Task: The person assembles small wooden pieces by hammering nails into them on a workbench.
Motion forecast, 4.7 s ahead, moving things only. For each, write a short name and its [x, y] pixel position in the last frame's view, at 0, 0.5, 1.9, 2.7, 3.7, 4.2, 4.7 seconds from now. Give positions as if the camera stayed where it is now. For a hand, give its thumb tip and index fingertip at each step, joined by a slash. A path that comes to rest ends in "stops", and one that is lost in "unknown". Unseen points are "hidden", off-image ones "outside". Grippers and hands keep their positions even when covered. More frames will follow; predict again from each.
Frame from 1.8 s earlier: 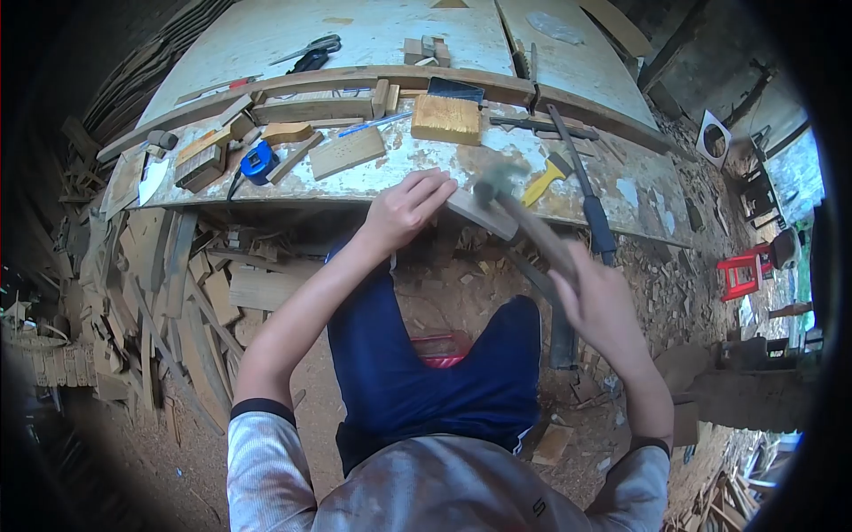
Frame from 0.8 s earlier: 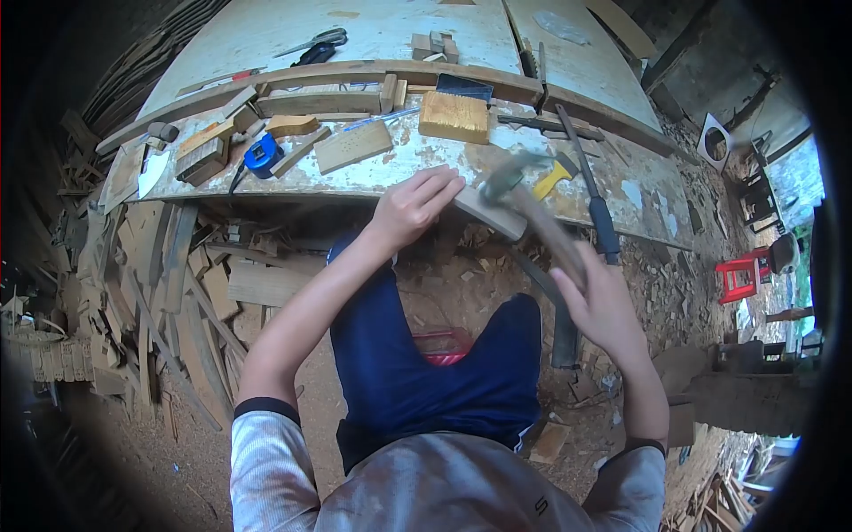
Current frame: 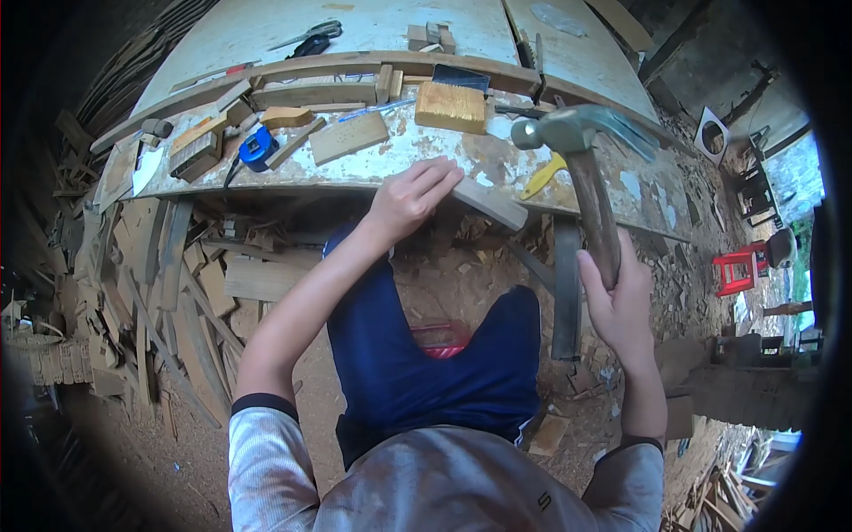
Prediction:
claw hammer with wooden handle: [586, 176] [562, 197] [533, 212] [603, 187] [628, 209] [586, 313] [535, 320]
short grey-brown wooden piece: [485, 199] [485, 203] [483, 208] [485, 206] [481, 204] [463, 219] [476, 283]
left hand: [441, 192]/[458, 172] [442, 190]/[459, 170] [443, 190]/[459, 171] [443, 190]/[461, 172] [443, 194]/[459, 170] [446, 236]/[451, 237] [463, 306]/[460, 277]
right hand: [581, 255]/[592, 233] [582, 261]/[591, 237] [565, 263]/[575, 246] [583, 264]/[598, 246] [597, 280]/[609, 254] [593, 328]/[564, 307] [514, 328]/[521, 310]

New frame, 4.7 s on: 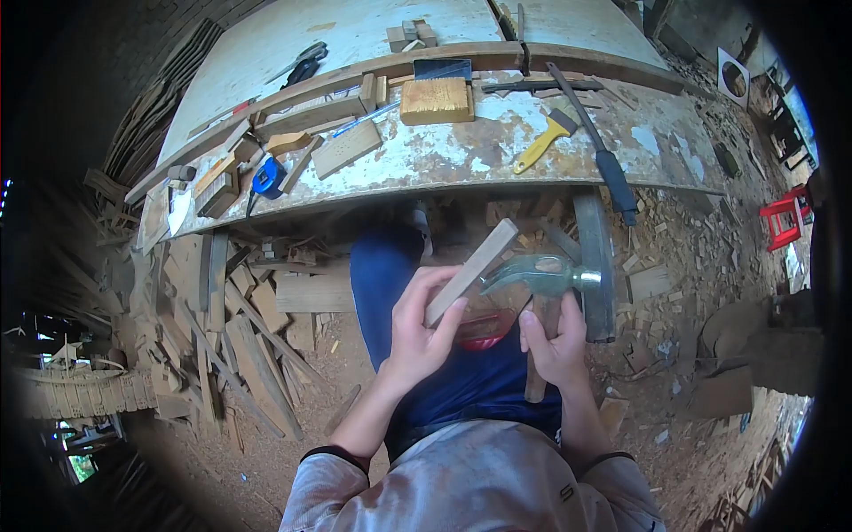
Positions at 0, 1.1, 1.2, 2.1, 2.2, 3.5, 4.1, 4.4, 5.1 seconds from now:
claw hammer with wooden handle: [546, 303] [544, 224] [547, 209] [552, 185] [552, 167] [525, 93] [546, 84] [560, 106] [543, 129]
short grey-brown wooden piece: [470, 273] [483, 202] [485, 193] [497, 158] [499, 142] [480, 88] [495, 72] [506, 73] [496, 89]
left hand: [460, 297]/[451, 269] [472, 208]/[460, 212] [471, 195]/[460, 204] [481, 186]/[474, 169] [485, 170]/[479, 153] [476, 91]/[464, 105] [480, 91]/[479, 79] [486, 107]/[482, 74] [489, 131]/[487, 81]
right hand: [522, 314]/[530, 294] [545, 247]/[553, 220] [547, 238]/[558, 213] [545, 208]/[553, 187] [547, 189]/[556, 169] [520, 105]/[530, 97] [535, 100]/[554, 114] [554, 123]/[558, 104] [549, 143]/[553, 119]

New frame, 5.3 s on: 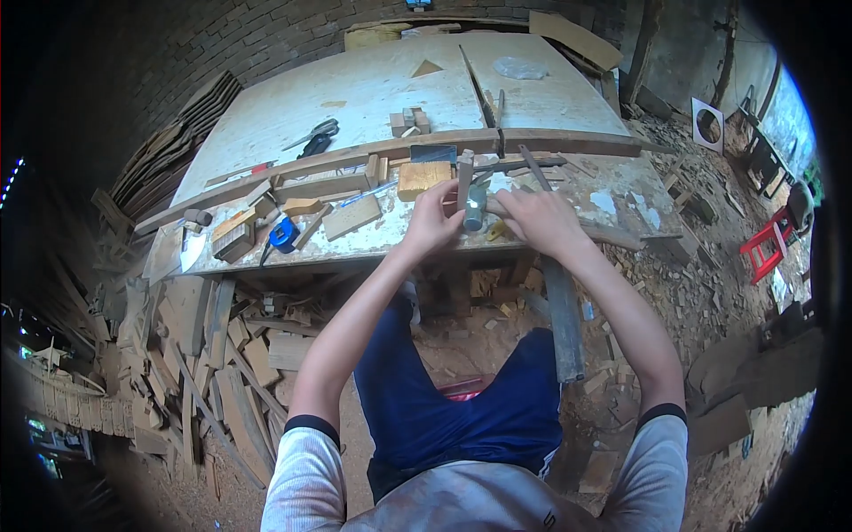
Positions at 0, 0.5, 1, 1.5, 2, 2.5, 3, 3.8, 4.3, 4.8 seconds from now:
claw hammer with wooden handle: [498, 206] [486, 219] [498, 204] [497, 180] [500, 180] [504, 185] [538, 203] [548, 200] [516, 182] [503, 182]
long metal file with dark handle: [541, 180] [541, 180] [541, 180] [541, 180] [548, 178] [590, 203] [610, 232] hidden hidden hidden
left hand: [464, 209]/[464, 182] [467, 211]/[470, 189] [463, 214]/[467, 193] [462, 213]/[465, 197] [464, 213]/[465, 196] [464, 212]/[464, 197] [474, 208]/[470, 192] [476, 212]/[468, 198] stops
right hand: [506, 218]/[506, 199] [496, 229]/[492, 212] [497, 215]/[495, 197] [490, 188]/[500, 188] [489, 192]/[495, 186] [488, 193]/[492, 193] [515, 172]/[513, 191] [531, 164]/[524, 182] [501, 183]/[511, 199] [493, 192]/[497, 183]

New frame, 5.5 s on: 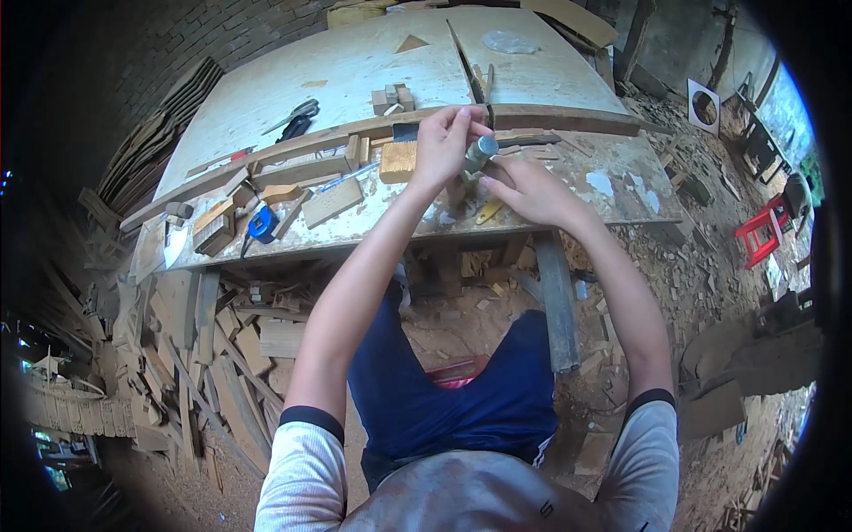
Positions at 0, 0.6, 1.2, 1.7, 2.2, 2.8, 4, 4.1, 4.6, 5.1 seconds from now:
claw hammer with wooden handle: [493, 169] [484, 174] [488, 176] [491, 178] [493, 184] [511, 216] [630, 321] [624, 326] [609, 319] [628, 268]
short grey-brown wooden piece: [458, 173] [453, 173] [459, 170] [464, 167] [464, 168] [469, 202] [444, 202] stops
left hand: [467, 108]/[483, 108] [453, 104]/[459, 95] [478, 107]/[476, 96] [489, 115]/[490, 103] [495, 119]/[500, 114] [492, 166]/[482, 164] [308, 224]/[324, 226] [313, 221]/[323, 226] [311, 226]/[326, 233] [312, 227]/[329, 232]
right hand: [485, 181]/[489, 168] [471, 179]/[488, 188] [474, 178]/[488, 190] [478, 177]/[489, 190] [479, 184]/[490, 195] [496, 202]/[497, 222] [625, 301]/[623, 302] [613, 306]/[611, 308] [598, 302]/[597, 305] [660, 245]/[626, 238]

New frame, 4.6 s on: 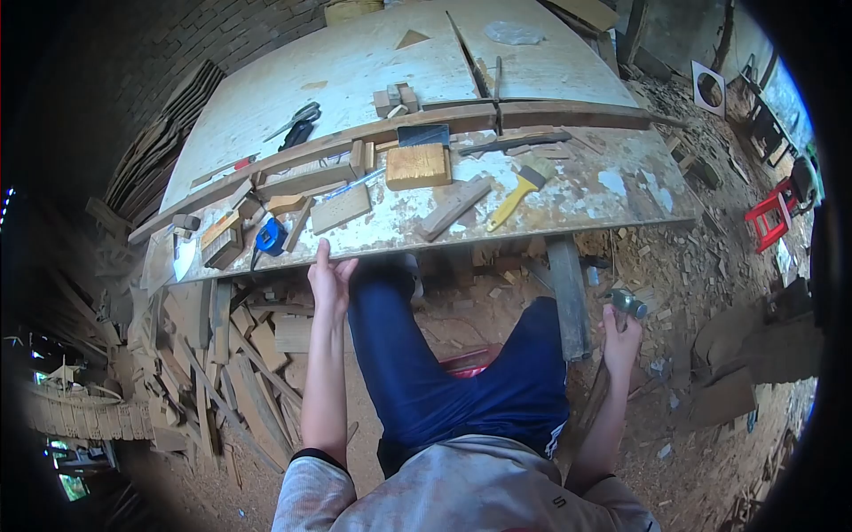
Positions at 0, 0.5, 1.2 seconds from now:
claw hammer with wooden handle: [619, 323] [640, 277] [663, 148]
right hand: [609, 306]/[608, 308] [672, 254]/[638, 246] [681, 123]/[670, 102]

